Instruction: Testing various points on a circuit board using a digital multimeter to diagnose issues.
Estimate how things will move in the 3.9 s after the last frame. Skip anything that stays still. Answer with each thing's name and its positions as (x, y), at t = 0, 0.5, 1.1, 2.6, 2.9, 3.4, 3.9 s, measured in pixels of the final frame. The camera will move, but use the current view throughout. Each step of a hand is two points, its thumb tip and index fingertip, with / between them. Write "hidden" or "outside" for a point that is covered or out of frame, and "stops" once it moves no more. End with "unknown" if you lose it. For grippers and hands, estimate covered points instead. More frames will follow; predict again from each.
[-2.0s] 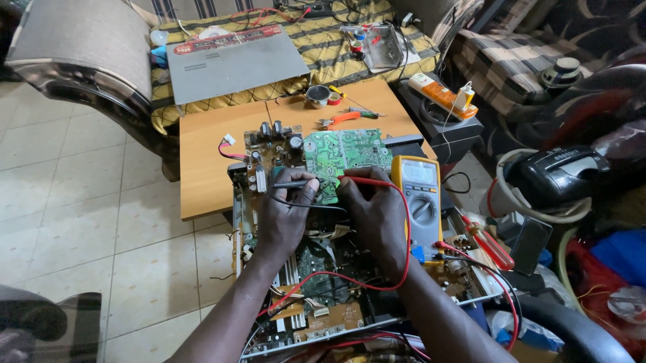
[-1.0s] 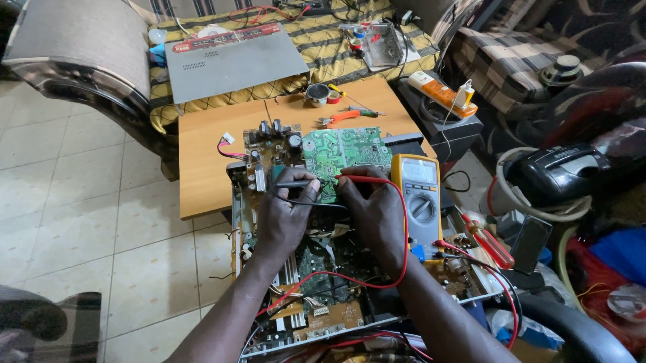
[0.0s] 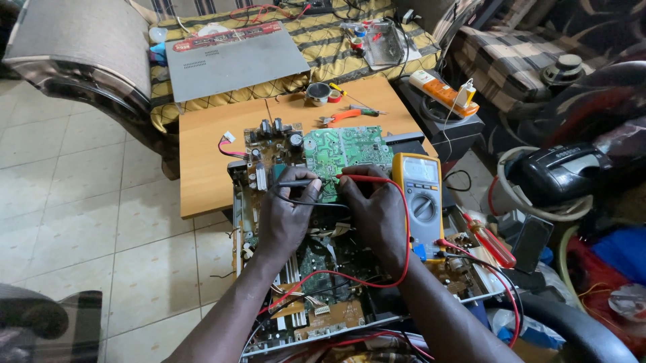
black multimeter probe: (297, 183) (298, 183) (296, 182) (282, 181) (278, 171) (281, 171) (279, 180)
left hand: (318, 178)/(317, 178) (319, 177)/(318, 178) (317, 177)/(315, 176) (297, 175)/(299, 180) (296, 173)/(299, 175) (299, 172)/(304, 172) (304, 173)/(299, 168)

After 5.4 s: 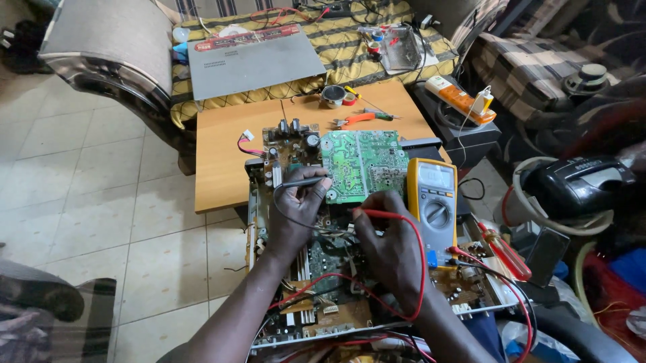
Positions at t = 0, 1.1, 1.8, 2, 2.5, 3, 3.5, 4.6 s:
red multimeter probe: (378, 213) (382, 184) (389, 183) (388, 183) (387, 183) (387, 183) (382, 181) (381, 181)
right hand: (356, 213)/(359, 207) (365, 177)/(363, 172) (369, 180)/(371, 173) (369, 179)/(370, 174) (370, 181)/(370, 176) (370, 180)/(371, 176) (364, 179)/(364, 174) (360, 179)/(360, 174)

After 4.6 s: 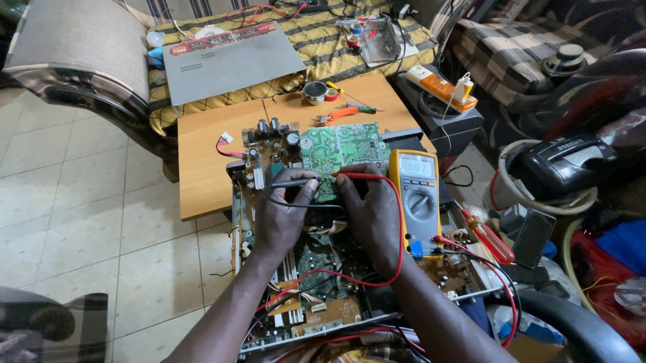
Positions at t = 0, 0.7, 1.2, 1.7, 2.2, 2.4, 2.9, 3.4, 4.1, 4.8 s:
left hand: (312, 177)/(314, 175) (314, 179)/(316, 176) (314, 177)/(315, 174) (313, 177)/(315, 174) (314, 177)/(314, 173) (309, 172)/(311, 167) (303, 173)/(308, 166) (297, 175)/(302, 169) stops
right hand: (337, 175)/(338, 170) (337, 176)/(338, 172) (338, 175)/(339, 170) (345, 168)/(348, 166) (349, 169)/(346, 168) (350, 170)/(347, 167) (350, 170)/(346, 167) (346, 169)/(342, 166) (330, 180)/(330, 172) (339, 179)/(337, 170)

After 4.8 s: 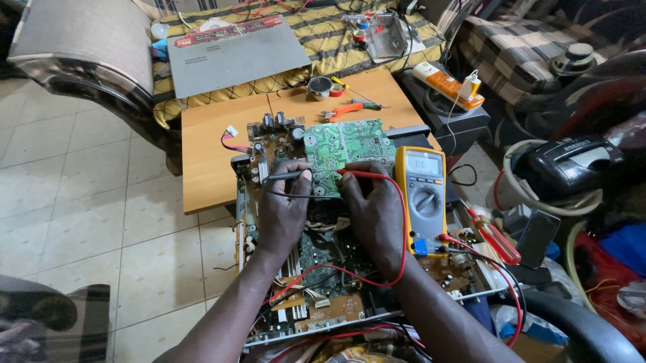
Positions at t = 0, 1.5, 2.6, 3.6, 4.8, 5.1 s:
red multimeter probe: (363, 173) (374, 173) (377, 172) (374, 169) (356, 181) (354, 182)
left hand: (304, 172)/(309, 165) (303, 171)/(309, 164) (303, 170)/(310, 163) (305, 171)/(309, 163) (303, 183)/(308, 176) (298, 185)/(302, 180)
right hand: (346, 175)/(343, 166) (361, 169)/(359, 164) (362, 168)/(358, 164) (358, 165)/(354, 162) (343, 182)/(340, 179) (340, 185)/(338, 183)

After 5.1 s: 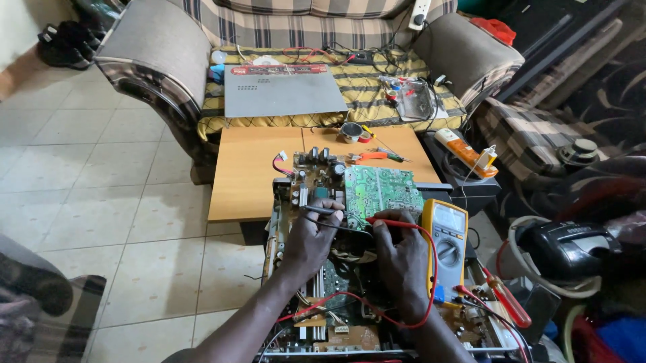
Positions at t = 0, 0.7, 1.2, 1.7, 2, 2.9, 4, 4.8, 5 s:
black multimeter probe: (321, 210) (325, 208) (319, 206) (318, 206) (317, 206) (318, 206) (317, 206) (338, 221) (340, 223)
red multimeter probe: (392, 222) (390, 225) (377, 229) (371, 233) (369, 234) (370, 233) (371, 233) (396, 220) (395, 220)
left hand: (340, 215)/(343, 211) (339, 207)/(347, 204) (333, 205)/(338, 204) (338, 205)/(341, 203) (338, 207)/(340, 207) (338, 208)/(339, 206) (338, 207)/(339, 207) (355, 222)/(358, 215) (355, 222)/(359, 214)
right hand: (379, 222)/(375, 220) (371, 222)/(375, 215) (361, 229)/(367, 219) (358, 232)/(366, 225) (356, 233)/(368, 231) (358, 232)/(368, 232) (357, 232)/(367, 230) (379, 216)/(379, 209) (376, 217)/(377, 209)

